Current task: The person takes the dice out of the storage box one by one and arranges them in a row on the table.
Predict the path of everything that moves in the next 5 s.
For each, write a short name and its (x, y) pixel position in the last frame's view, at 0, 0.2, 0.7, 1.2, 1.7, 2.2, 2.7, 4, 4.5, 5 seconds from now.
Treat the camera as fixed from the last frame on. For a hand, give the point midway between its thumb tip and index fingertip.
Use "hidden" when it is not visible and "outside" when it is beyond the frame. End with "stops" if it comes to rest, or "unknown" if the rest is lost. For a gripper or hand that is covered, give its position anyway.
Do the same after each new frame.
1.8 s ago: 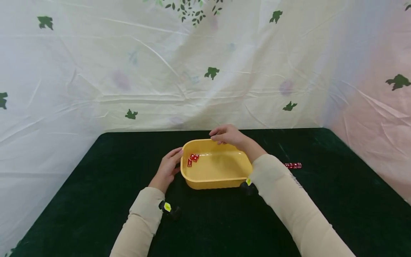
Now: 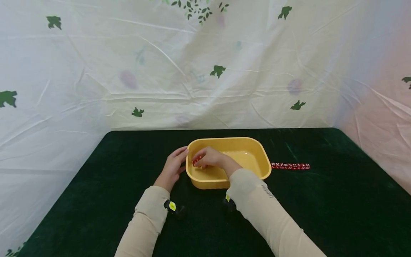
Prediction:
red die with white dots: (195, 164) (195, 165) (196, 165) (197, 166) (199, 164) (212, 154) (227, 143) (288, 137) (303, 147) (313, 157)
right hand: (194, 162) (194, 163) (196, 166) (196, 166) (198, 165) (211, 155) (226, 144) (287, 136) (303, 145) (313, 156)

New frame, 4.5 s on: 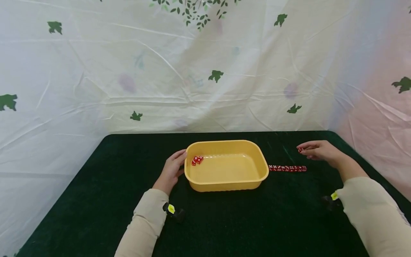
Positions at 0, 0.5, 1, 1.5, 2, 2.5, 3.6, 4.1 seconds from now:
red die with white dots: (300, 150) (310, 160) (309, 166) stops
right hand: (301, 148) (310, 159) (309, 165) (308, 166) (308, 165) (308, 151) (275, 129) (255, 130)

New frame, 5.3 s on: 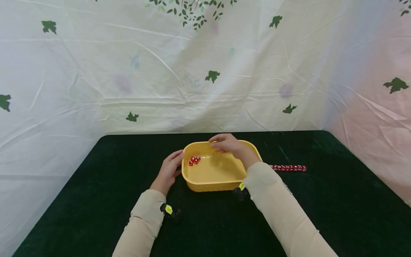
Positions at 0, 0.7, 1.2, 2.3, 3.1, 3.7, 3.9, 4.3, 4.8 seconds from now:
red die with white dots: (198, 158) (198, 158) (198, 158) (199, 159) (199, 160) (202, 154) (204, 151) (210, 147) (228, 141)
right hand: (211, 144) (198, 153) (198, 156) (199, 160) (199, 162) (201, 155) (203, 152) (210, 147) (227, 142)

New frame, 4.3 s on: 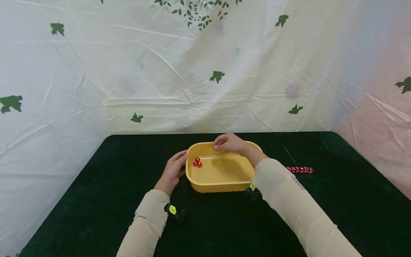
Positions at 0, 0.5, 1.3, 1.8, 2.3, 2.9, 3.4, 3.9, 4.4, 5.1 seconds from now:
red die with white dots: (215, 148) (233, 141) (267, 141) (286, 148) (302, 157) (310, 164) (317, 167) (317, 170) stops
right hand: (214, 148) (232, 143) (266, 140) (287, 146) (303, 155) (310, 163) (317, 165) stops

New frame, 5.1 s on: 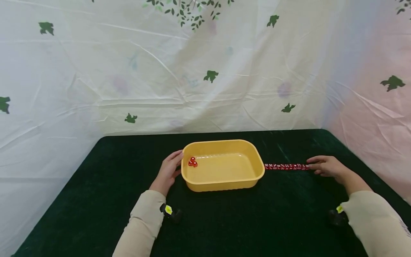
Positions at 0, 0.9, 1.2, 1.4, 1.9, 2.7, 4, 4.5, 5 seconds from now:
right hand: (309, 163) (295, 136) (284, 130) (277, 128) (255, 123) (219, 134) (194, 157) (194, 161) (194, 164)

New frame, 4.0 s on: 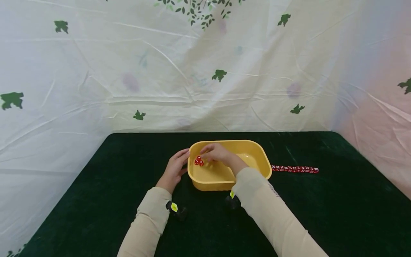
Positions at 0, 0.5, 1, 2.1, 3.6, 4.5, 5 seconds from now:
red die with white dots: (201, 163) (201, 163) (201, 163) (202, 163) (218, 137) (281, 125) (307, 138)
right hand: (201, 156) (201, 160) (201, 163) (201, 164) (219, 138) (281, 124) (310, 136)

